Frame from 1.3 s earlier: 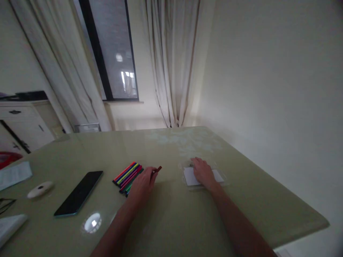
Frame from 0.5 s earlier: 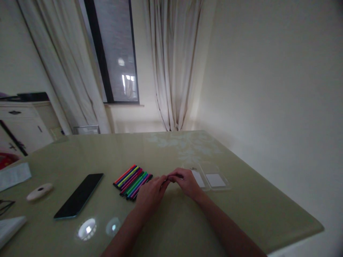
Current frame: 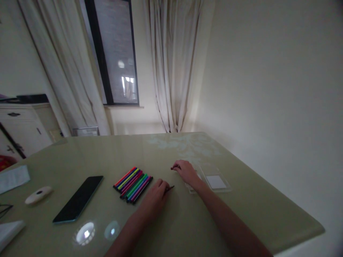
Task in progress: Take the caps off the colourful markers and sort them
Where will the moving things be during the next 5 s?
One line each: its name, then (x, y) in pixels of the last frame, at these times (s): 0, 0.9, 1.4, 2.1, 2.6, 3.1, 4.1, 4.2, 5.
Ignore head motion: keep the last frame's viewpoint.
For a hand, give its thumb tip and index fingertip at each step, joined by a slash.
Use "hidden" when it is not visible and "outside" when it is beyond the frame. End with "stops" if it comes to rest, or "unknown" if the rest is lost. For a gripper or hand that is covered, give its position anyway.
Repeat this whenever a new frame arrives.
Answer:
black marker: hidden (156, 181) (167, 177) (162, 180) (167, 191) (164, 196) stops
pink marker: (140, 188) (140, 188) (140, 188) (140, 188) (140, 188) (151, 180) (156, 181) (157, 187) (160, 196)
light blue marker: (137, 188) (137, 188) (137, 188) (137, 188) (137, 188) (137, 188) (137, 188) (137, 188) (144, 180)
left hand: (167, 192)/(170, 191) (150, 185)/(150, 185) (160, 182)/(161, 181) (157, 184)/(161, 179) (167, 197)/(167, 195) (149, 181)/(146, 184) (156, 182)/(156, 175) (160, 185)/(159, 181) (141, 182)/(140, 182)
right hand: (174, 167)/(172, 169) (166, 173)/(164, 173) (162, 179)/(159, 180) (175, 170)/(173, 169) (172, 174)/(171, 175) (169, 172)/(168, 172) (172, 173)/(173, 172) stops

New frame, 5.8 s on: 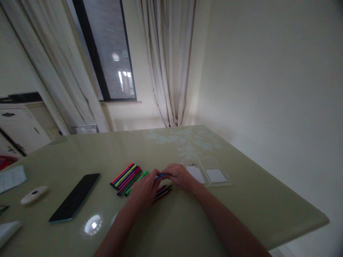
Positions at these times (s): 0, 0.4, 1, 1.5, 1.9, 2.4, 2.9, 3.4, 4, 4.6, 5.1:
light blue marker: (159, 177) (146, 173) (158, 184) (157, 187) (157, 188) (155, 191) stops
light green marker: (137, 183) (137, 183) (137, 183) (137, 183) (137, 183) (146, 174) (159, 176) (148, 174) (149, 190) stops
dark green marker: hidden hidden (130, 185) (130, 185) (130, 185) (130, 185) (130, 185) (136, 180) (141, 175) (155, 179) (151, 182)
red marker: hidden hidden hidden (129, 182) (129, 182) (129, 182) (129, 182) (129, 182) (129, 182) (129, 182) (137, 177)
light blue marker cap: hidden (177, 163) (173, 172) stops
light green marker cap: hidden hidden hidden hidden hidden hidden hidden (179, 163) (173, 172) hidden hidden
dark green marker cap: hidden hidden hidden hidden hidden hidden hidden hidden hidden (166, 170) (174, 173)
left hand: (161, 178)/(159, 179) (152, 177)/(148, 175) (154, 191)/(153, 188) (164, 188)/(160, 185) (163, 189)/(160, 188) (156, 181)/(155, 182) (156, 178)/(158, 179) (150, 177)/(149, 176) (137, 178)/(135, 179) (159, 178)/(153, 180) (150, 181)/(149, 182)
right hand: (161, 178)/(158, 176) (175, 164)/(173, 164) (175, 175)/(171, 173) (176, 174)/(172, 172) (175, 173)/(171, 172) (175, 173)/(172, 171) (161, 178)/(157, 175) (177, 163)/(177, 162) (174, 174)/(173, 172) (166, 170)/(163, 170) (173, 177)/(172, 174)

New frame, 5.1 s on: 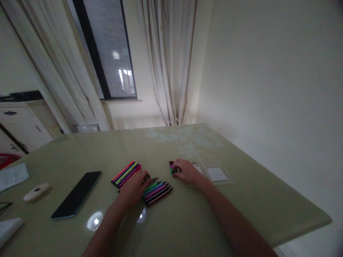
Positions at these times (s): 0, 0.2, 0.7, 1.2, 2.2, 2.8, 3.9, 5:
red marker: (138, 175) (141, 174) (148, 170) (147, 168) (144, 183) stops
crimson marker: hidden hidden hidden hidden (136, 170) (160, 171) (144, 179) (144, 179)
purple marker: hidden hidden hidden hidden hidden hidden (134, 168) (143, 170)
red marker cap: hidden hidden hidden (179, 158) (174, 172) hidden (173, 172) (173, 172)
left hand: (151, 179)/(150, 181) (143, 174)/(144, 177) (145, 172)/(146, 173) (148, 169)/(148, 173) (134, 174)/(132, 171) (155, 174)/(157, 174) (131, 172)/(129, 172) (142, 172)/(142, 173)
right hand: (174, 175)/(172, 172) (175, 174)/(173, 173) (167, 173)/(168, 166) (176, 158)/(174, 159) (174, 174)/(174, 173) (165, 173)/(162, 168) (164, 159)/(163, 158) (165, 159)/(164, 158)

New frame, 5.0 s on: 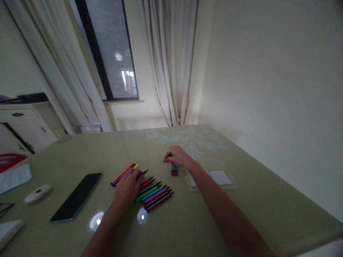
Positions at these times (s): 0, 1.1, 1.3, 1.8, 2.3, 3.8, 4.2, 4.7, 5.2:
purple marker: (143, 173) (141, 181) stops
yellow marker: (136, 167) (140, 171) (145, 168) (141, 172) (138, 180) stops
dark blue marker: (118, 180) (118, 180) (118, 180) (118, 180) (129, 169) (139, 173) (137, 178) stops
orange marker: (123, 173) (123, 173) (123, 173) (123, 173) (123, 173) (123, 173) (123, 170) (136, 167) (128, 174)
yellow marker cap: hidden hidden hidden (167, 159) (167, 165) stops
left hand: (143, 175)/(143, 175) (135, 174)/(135, 173) (143, 170)/(145, 170) (139, 173)/(140, 175) (126, 174)/(125, 173) (139, 173)/(141, 174) (124, 173)/(122, 173) (144, 170)/(146, 170) (131, 172)/(131, 176)
right hand: (166, 160)/(165, 160) (149, 169)/(148, 163) (148, 169)/(146, 168) (167, 159)/(167, 158) (167, 166)/(168, 164) (166, 163)/(166, 162) (169, 165)/(169, 164) (149, 166)/(147, 167) (166, 164)/(166, 164)

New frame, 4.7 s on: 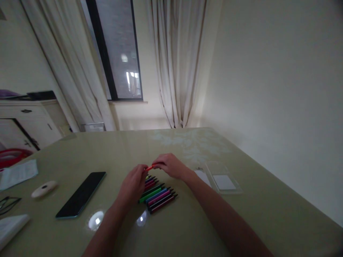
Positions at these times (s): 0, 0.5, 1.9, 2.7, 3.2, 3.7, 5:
brown marker: (164, 203) (164, 203) (164, 203) (164, 203) (162, 197) (160, 191) (152, 195)
orange marker: (150, 168) (136, 174) hidden hidden hidden hidden (146, 167)
left hand: (148, 171)/(150, 171) (134, 173)/(134, 177) (148, 175)/(142, 176) (147, 168)/(148, 171) (175, 196)/(155, 175) (164, 189)/(154, 168) (138, 170)/(140, 169)
right hand: (152, 167)/(151, 168) (169, 166)/(169, 166) (180, 166)/(178, 168) (183, 163)/(182, 166) (182, 166)/(181, 168) (179, 169)/(177, 171) (179, 176)/(179, 176)

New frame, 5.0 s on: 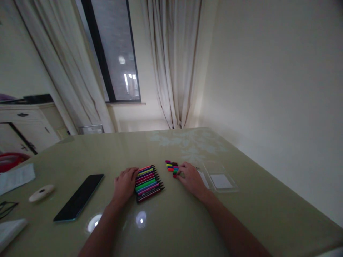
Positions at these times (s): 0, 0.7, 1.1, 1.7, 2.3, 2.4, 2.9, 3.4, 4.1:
brown marker: (151, 196) (151, 196) (151, 196) (154, 194) (153, 187) stops
black marker: (150, 193) (150, 193) (150, 193) (154, 191) (153, 185) stops
pink marker: (149, 190) (149, 190) (149, 190) (153, 188) (152, 182) (151, 183) (151, 183) (152, 183) (154, 175)
light green marker: (147, 185) (147, 185) (147, 185) (154, 181) (151, 177) (150, 178) (152, 177) (152, 177) hidden
left hand: (136, 171)/(138, 170) (137, 170)/(139, 170) (136, 170)/(138, 170) (157, 196)/(152, 173) (155, 189)/(151, 168) (152, 191)/(151, 170) (150, 186)/(150, 182) (148, 182)/(148, 183) (151, 177)/(151, 177)
right hand: (177, 176)/(177, 176) (171, 174)/(170, 173) (178, 170)/(176, 169) (177, 176)/(175, 176) (178, 174)/(176, 173) (177, 174)/(176, 174) (178, 173)/(176, 173) (182, 168)/(178, 166) (179, 164)/(179, 164)

